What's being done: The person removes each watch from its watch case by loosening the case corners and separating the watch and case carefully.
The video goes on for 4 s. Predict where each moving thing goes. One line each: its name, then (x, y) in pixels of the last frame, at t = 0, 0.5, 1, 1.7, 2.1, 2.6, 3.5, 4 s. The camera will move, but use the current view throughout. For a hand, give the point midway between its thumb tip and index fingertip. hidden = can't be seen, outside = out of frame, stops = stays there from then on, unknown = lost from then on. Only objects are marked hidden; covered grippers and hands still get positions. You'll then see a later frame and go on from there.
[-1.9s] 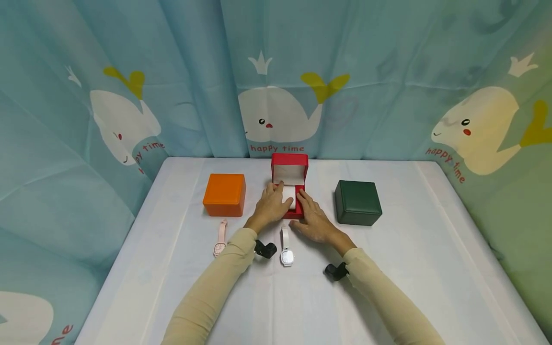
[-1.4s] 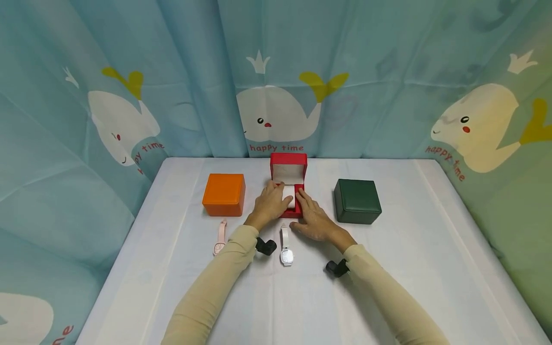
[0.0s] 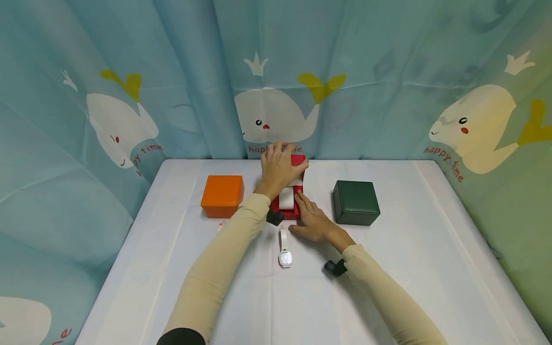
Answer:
left hand: (302, 154) (300, 165) (299, 163) (299, 176) (299, 177) (300, 178) (300, 184) (300, 184)

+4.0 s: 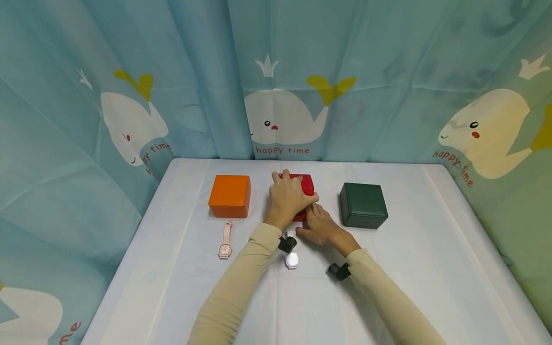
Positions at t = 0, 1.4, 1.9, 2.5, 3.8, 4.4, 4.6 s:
left hand: (308, 186) (308, 195) (307, 200) (308, 201) (328, 199) (353, 205) (352, 211)
right hand: (299, 214) (305, 232) (305, 252) (305, 252) (368, 188) (363, 199) (363, 202)

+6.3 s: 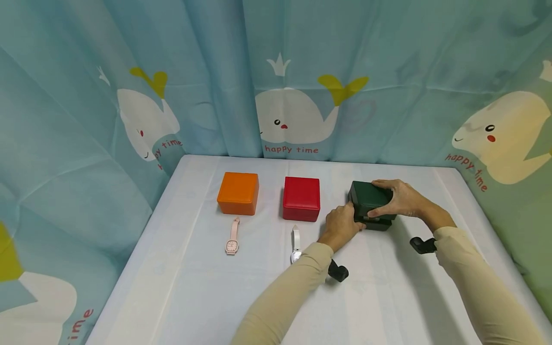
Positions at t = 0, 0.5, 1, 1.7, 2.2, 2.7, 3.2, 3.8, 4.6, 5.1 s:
left hand: (360, 218) (360, 219) (360, 218) (359, 217) (359, 217) (359, 218) (362, 219) (368, 222) stops
right hand: (371, 198) (372, 196) (372, 191) (379, 174) (388, 163) (392, 185) (387, 201) (381, 194) (374, 205) (374, 206)

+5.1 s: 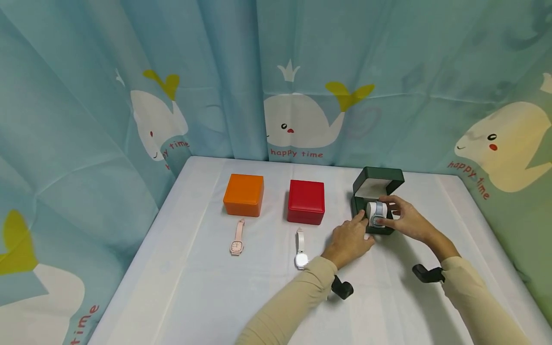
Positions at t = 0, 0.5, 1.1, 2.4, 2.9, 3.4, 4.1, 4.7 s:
blue-gray wristwatch: (379, 216) (381, 214) (389, 206) (377, 225) (379, 229) (381, 229) (383, 230) (385, 233)
white watch cushion: (374, 213) (377, 213) (382, 207) (370, 223) (370, 226) (369, 226) (369, 226) (365, 223)
right hand: (378, 210) (381, 214) (389, 207) (374, 216) (373, 220) (379, 220) (379, 223) (382, 226)

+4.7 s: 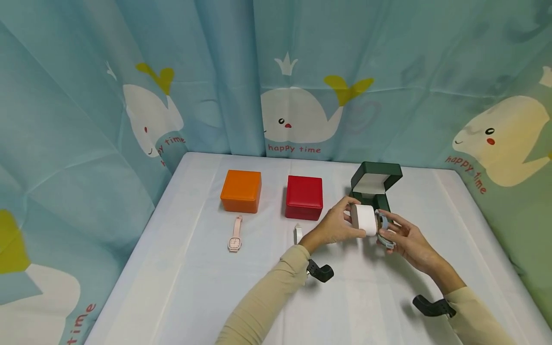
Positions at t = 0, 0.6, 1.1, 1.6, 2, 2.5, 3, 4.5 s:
blue-gray wristwatch: (384, 229) (381, 238) (379, 248) (379, 249) (378, 249) (378, 251) stops
white watch cushion: (364, 219) (360, 215) (358, 214) (359, 215) (358, 214) (359, 215) (360, 216) (374, 208)
left hand: (363, 218) (359, 215) (357, 214) (358, 214) (356, 214) (357, 214) (358, 215) (373, 208)
right hand: (381, 222) (379, 235) (377, 246) (378, 248) (377, 248) (378, 249) (386, 233) (389, 217)

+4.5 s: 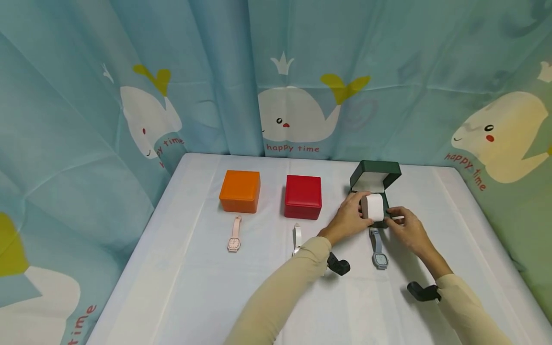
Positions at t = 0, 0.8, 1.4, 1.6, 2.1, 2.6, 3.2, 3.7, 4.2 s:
left hand: (372, 207) (374, 205) (372, 203) (372, 202) (370, 200) (369, 200) (367, 200) (366, 198) (365, 228)
right hand: (388, 215) (387, 215) (386, 216) (386, 216) (386, 216) (385, 216) (394, 199) (391, 177) (373, 160)

